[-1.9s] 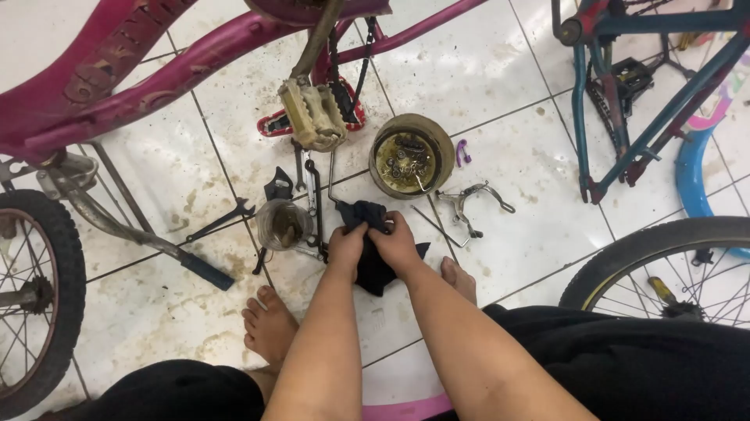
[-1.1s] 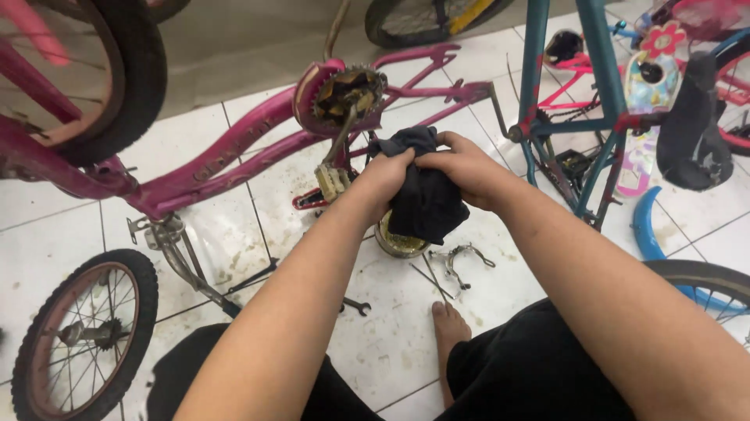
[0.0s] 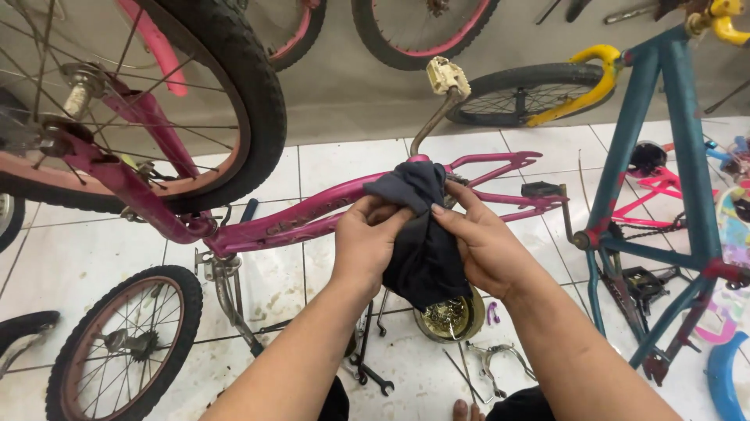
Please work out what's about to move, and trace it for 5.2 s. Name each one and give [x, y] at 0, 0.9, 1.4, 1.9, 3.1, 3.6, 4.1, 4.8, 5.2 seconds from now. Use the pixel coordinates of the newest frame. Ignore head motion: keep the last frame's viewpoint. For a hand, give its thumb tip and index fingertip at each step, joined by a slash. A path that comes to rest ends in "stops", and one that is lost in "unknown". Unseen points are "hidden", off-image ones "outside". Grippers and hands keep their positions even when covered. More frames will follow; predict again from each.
dark cloth rag: [420, 237] [419, 226] [421, 230] [418, 238] [418, 237] [428, 231] stops
left hand: [415, 212]/[398, 197] [407, 205]/[411, 206] [414, 212]/[412, 204] [407, 219]/[407, 212] [408, 217]/[406, 212] [402, 208]/[410, 204] [388, 205]/[400, 207] [405, 205]/[413, 206] [404, 210]/[413, 204]
right hand: [440, 210]/[442, 183] [422, 208]/[424, 195] [435, 207]/[428, 202] [422, 216]/[422, 209] [426, 215]/[426, 203] [444, 209]/[433, 199] [459, 200]/[442, 196] [456, 205]/[445, 198] [458, 199]/[438, 198]

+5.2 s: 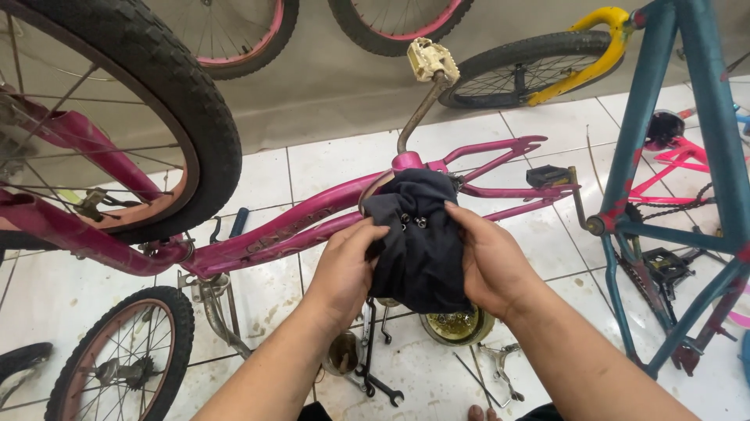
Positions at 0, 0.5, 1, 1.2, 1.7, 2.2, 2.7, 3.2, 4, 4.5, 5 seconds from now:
dark cloth rag: [418, 242] [407, 250] [411, 245] [415, 245] [406, 253] [410, 251] [409, 250] [411, 250] [409, 251] [412, 251] [417, 253]
left hand: [386, 225]/[398, 215] [407, 251]/[402, 236] [388, 220]/[393, 216] [411, 239]/[406, 228] [402, 230]/[392, 218] [409, 226]/[398, 219] [410, 232]/[394, 218] [406, 229]/[391, 209] stops
right hand: [450, 205]/[428, 202] [402, 232]/[408, 219] [427, 220]/[420, 210] [426, 222]/[416, 212] [416, 228]/[405, 220] [430, 218]/[415, 215] [435, 215]/[432, 201] [442, 206]/[446, 181] [439, 204]/[442, 190] [456, 198]/[451, 215] [461, 187]/[446, 202]

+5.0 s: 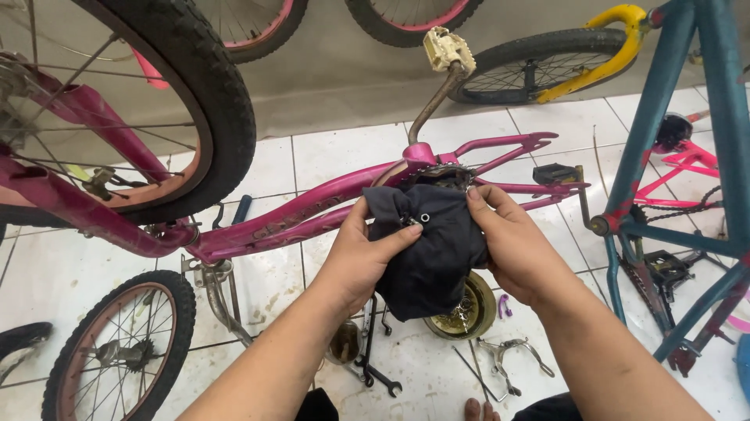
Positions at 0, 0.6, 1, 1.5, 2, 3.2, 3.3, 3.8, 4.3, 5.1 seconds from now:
dark cloth rag: [425, 248] [427, 245] [426, 244] [415, 260] [413, 256] [408, 253] [406, 251] [399, 256] stops
left hand: [419, 226]/[398, 202] [419, 226]/[397, 203] [419, 229]/[398, 204] [419, 231]/[403, 209] [415, 221]/[398, 205] [415, 224]/[395, 203] [416, 225]/[394, 202] [447, 241]/[403, 211] [451, 279]/[405, 217] [473, 267]/[397, 224]
right hand: [473, 183]/[456, 198] [459, 200]/[464, 188] [480, 201]/[462, 166] [433, 237]/[425, 199] [434, 224]/[427, 190] [445, 221]/[432, 177] [442, 227]/[436, 169] [422, 236]/[404, 211] [418, 246]/[415, 200] [411, 252]/[407, 211]

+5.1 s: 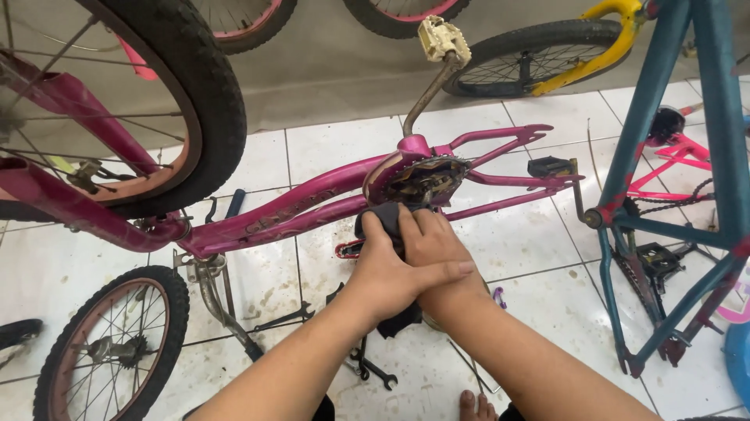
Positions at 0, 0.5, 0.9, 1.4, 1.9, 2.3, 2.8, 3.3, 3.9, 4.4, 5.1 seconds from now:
dark cloth rag: [394, 257] [408, 253] [407, 252] [411, 253] [410, 245] [415, 247] [421, 242] [424, 238] [427, 232] [425, 245] [424, 253]
small metal nuts: hidden hidden hidden hidden hidden hidden [411, 223] [417, 218] [414, 206] [416, 221] [408, 227]
left hand: [473, 266]/[395, 222] [398, 211]/[390, 204] [398, 211]/[397, 205] [401, 212]/[399, 208] [395, 209]/[392, 202] [416, 217]/[402, 198] [399, 215]/[397, 197] [394, 202]/[394, 184] [397, 216]/[390, 183] [401, 207]/[399, 187] [427, 237]/[400, 202]
right hand: [410, 250]/[404, 209] [441, 217]/[422, 189] [429, 228]/[424, 200] [441, 219]/[429, 191] [439, 209]/[446, 182] [429, 214]/[441, 189] [458, 204]/[454, 179] [475, 197]/[471, 184] [454, 201]/[475, 167] [474, 202]/[451, 164] [451, 233]/[437, 184]

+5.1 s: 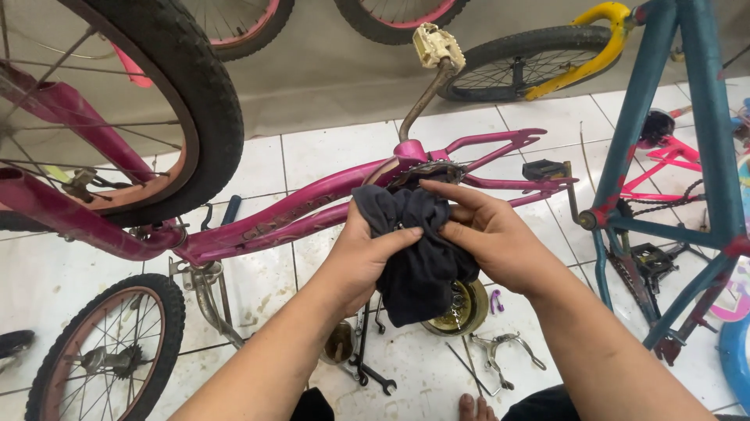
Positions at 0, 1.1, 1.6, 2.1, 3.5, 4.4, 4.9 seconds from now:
left hand: [418, 236]/[392, 202] [409, 247]/[389, 203] [410, 245]/[391, 204] [407, 241]/[386, 202] [411, 237]/[390, 211] [395, 230]/[386, 204] [411, 246]/[384, 207]
right hand: [442, 231]/[428, 183] [435, 240]/[418, 203] [430, 231]/[420, 197] [443, 216]/[421, 189] [418, 224]/[420, 216] [411, 227]/[415, 216] [429, 219]/[420, 198]

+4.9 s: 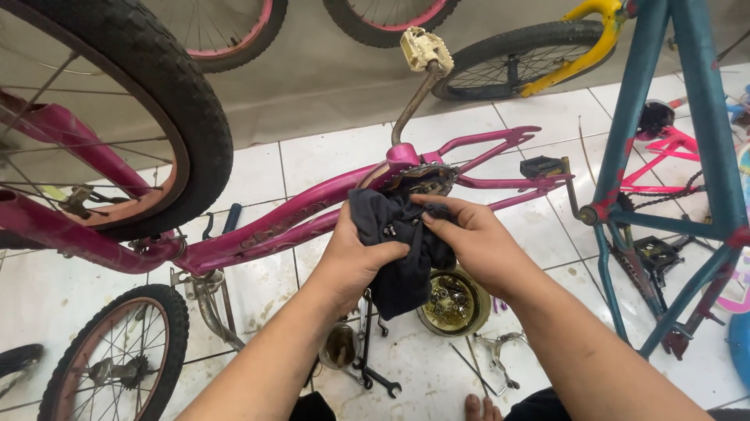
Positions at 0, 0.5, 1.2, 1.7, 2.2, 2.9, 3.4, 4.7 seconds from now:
dark cloth rag: [401, 249] [411, 253] [418, 248] [410, 254] [401, 249] [401, 249] [398, 250] [406, 247]
right hand: [422, 220]/[413, 199] [453, 211]/[427, 175] [443, 213]/[435, 220] [416, 244]/[414, 235] [426, 242]/[418, 231] [417, 237]/[422, 231] [423, 235]/[422, 225] [423, 215]/[421, 210]

